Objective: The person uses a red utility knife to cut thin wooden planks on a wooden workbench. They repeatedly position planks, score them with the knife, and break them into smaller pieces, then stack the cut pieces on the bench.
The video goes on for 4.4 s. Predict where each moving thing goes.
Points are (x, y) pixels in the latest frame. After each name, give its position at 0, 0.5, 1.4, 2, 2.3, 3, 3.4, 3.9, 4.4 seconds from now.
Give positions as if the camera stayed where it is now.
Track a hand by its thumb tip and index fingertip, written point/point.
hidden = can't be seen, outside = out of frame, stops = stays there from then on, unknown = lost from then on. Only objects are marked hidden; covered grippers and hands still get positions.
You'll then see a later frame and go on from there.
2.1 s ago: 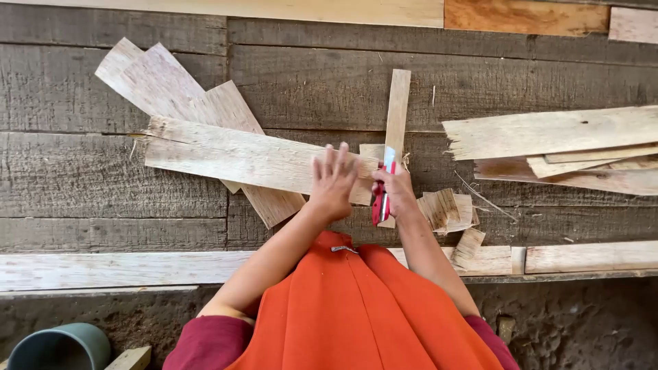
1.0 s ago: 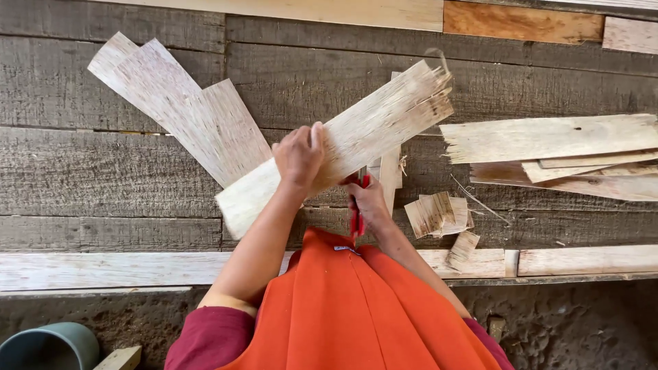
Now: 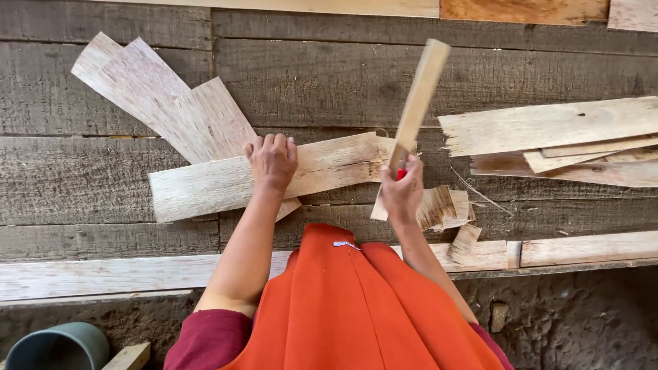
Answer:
red utility knife: (401, 175) (348, 207) (388, 183) (362, 194) (350, 185) stops
narrow wooden guide strip: (410, 128) (329, 155) (329, 163) (328, 164) (324, 162) stops
left hand: (291, 141)/(284, 149) (313, 147)/(308, 136) (334, 184)/(320, 141) (330, 183)/(319, 142) (329, 186)/(318, 142) (326, 184)/(318, 143) (330, 185)/(318, 142) (328, 192)/(318, 144) (327, 191)/(319, 144)
right hand: (381, 172)/(403, 158) (331, 202)/(346, 174) (371, 179)/(382, 167) (346, 194)/(353, 180) (337, 162)/(344, 163) (328, 159)/(332, 155) (342, 198)/(346, 194) (331, 159)/(337, 158) (329, 163)/(333, 160)

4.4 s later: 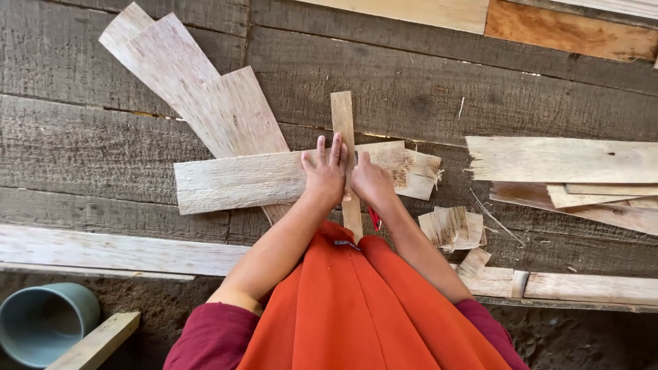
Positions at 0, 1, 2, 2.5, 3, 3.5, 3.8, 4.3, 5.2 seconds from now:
red utility knife: (366, 197) (373, 199) (376, 212) (378, 218) (372, 210) (356, 216) (348, 220) (333, 225) (333, 225)
wide pale wooden plank: (288, 178) (287, 179) (287, 177) (287, 179) (286, 179) (265, 179) (264, 183) (256, 182) (257, 181)
frayed square wood offcut: (419, 175) (419, 175) (419, 175) (419, 175) (419, 175) (419, 175) (419, 175) (421, 178) (459, 219)
stained split wood offcut: hidden hidden hidden hidden hidden (385, 168) (385, 168) (377, 170) (445, 211)
left hand: (343, 197)/(342, 148) (345, 198)/(343, 149) (344, 196)/(343, 147) (347, 198)/(342, 149) (343, 197)/(341, 149) (349, 198)/(343, 147) (350, 200)/(344, 148) (329, 163)/(331, 139) (355, 201)/(367, 186)
right hand: (353, 172)/(356, 168) (360, 168)/(365, 166) (359, 202)/(364, 198) (363, 191)/(368, 188) (356, 179)/(356, 177) (362, 213)/(366, 208) (366, 215)/(372, 216) (364, 181)/(384, 153) (407, 196)/(408, 190)

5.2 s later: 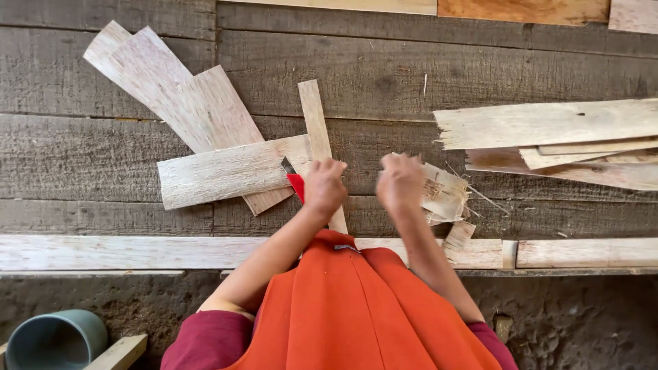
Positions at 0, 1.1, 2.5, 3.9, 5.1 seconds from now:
red utility knife: (297, 185) (329, 151) (370, 172) stops
wide pale wooden plank: (239, 171) (254, 175) (170, 184) (60, 109) (46, 102)
narrow wooden guide strip: (322, 157) (351, 139) (351, 131) stops
short pinkish wooden plank: (231, 132) (231, 132) (210, 134) (150, 172) (150, 172)
pinkish-white wooden plank: (164, 88) (164, 88) (146, 84) (47, 150) (47, 150)
cream wooden plank: (108, 47) (108, 47) (91, 42) outside outside
frayed square wood offcut: (440, 192) (421, 189) stops
stained split wood offcut: (424, 184) (408, 173) stops
left hand: (335, 184)/(345, 168) (265, 169)/(248, 144) (155, 145)/(169, 149) (22, 119)/(30, 121) (23, 112)/(37, 111)
right hand: (385, 173)/(385, 168) (345, 175)/(344, 156) (212, 174)/(216, 151) (120, 128)/(115, 133) (93, 127)/(92, 134)

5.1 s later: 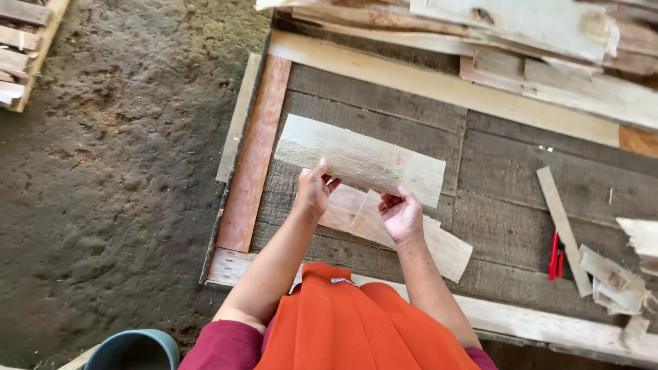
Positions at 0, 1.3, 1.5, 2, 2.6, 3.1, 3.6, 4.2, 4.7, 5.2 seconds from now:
red utility knife: (556, 256) (556, 256) (556, 256) (556, 256) (556, 256) (556, 256) (526, 229) (519, 223) (440, 185) (383, 135)
wide pale wooden plank: (360, 160) (355, 94) stops
left hand: (325, 162)/(320, 160) (355, 116)/(352, 94) (355, 115)/(351, 91) (365, 106)/(350, 80) (371, 184)/(377, 170) (420, 224)/(428, 215) (535, 254)/(533, 238) (564, 240)/(554, 218) (445, 177)/(449, 167) (359, 140)/(354, 116)
right hand: (400, 187)/(395, 191) (401, 117)/(395, 132) (404, 117)/(413, 115) (385, 120)/(410, 105) (372, 181)/(379, 175) (418, 225)/(424, 219) (530, 247)/(539, 242) (541, 237)/(542, 228) (442, 186)/(450, 178) (374, 134)/(380, 130)

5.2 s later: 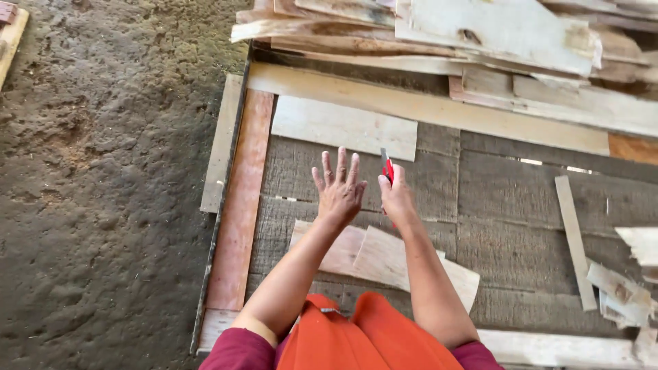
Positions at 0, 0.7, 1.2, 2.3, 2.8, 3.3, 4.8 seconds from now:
red utility knife: (387, 170) (366, 149) (366, 153) (404, 154) (412, 153) (416, 160) (401, 234)
left hand: (365, 183)/(357, 157) (350, 124)/(342, 105) (350, 124)/(341, 105) (348, 122)/(340, 103) (347, 124)/(339, 104) (348, 122)/(339, 103) (370, 255)/(363, 238)
right hand: (382, 177)/(387, 171) (363, 150)/(371, 141) (362, 152)/(369, 144) (400, 150)/(410, 142) (407, 150)/(418, 143) (399, 160)/(415, 158) (405, 252)/(404, 240)

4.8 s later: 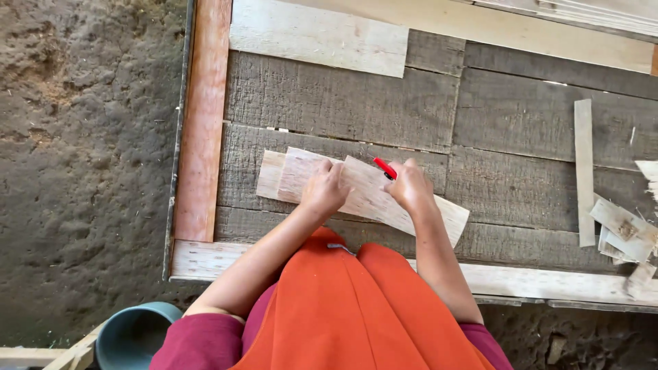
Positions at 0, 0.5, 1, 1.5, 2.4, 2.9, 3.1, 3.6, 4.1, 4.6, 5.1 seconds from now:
red utility knife: (386, 169) (428, 135) (414, 115) (403, 102) (401, 99) (400, 97) (396, 95) (342, 93) (334, 98) (332, 97) (375, 91)
short pinkish wooden plank: (401, 202) (357, 153) (316, 95) (302, 82) (299, 75) (300, 74) (299, 74) (291, 54) stops
left hand: (349, 190)/(341, 172) (285, 129)/(282, 120) (287, 101)/(276, 77) (304, 96)/(288, 70) (305, 90)/(290, 62) (306, 89)/(292, 64) (305, 89)/(292, 64) (301, 85)/(291, 61) stops
right hand: (385, 186)/(386, 174) (423, 145)/(436, 128) (397, 117)/(404, 106) (385, 107)/(391, 97) (382, 105)/(388, 95) (384, 103)/(389, 94) (383, 105)/(388, 96) (334, 102)/(340, 85) (330, 107)/(333, 91) (328, 105)/(330, 89) (361, 98)/(378, 87)

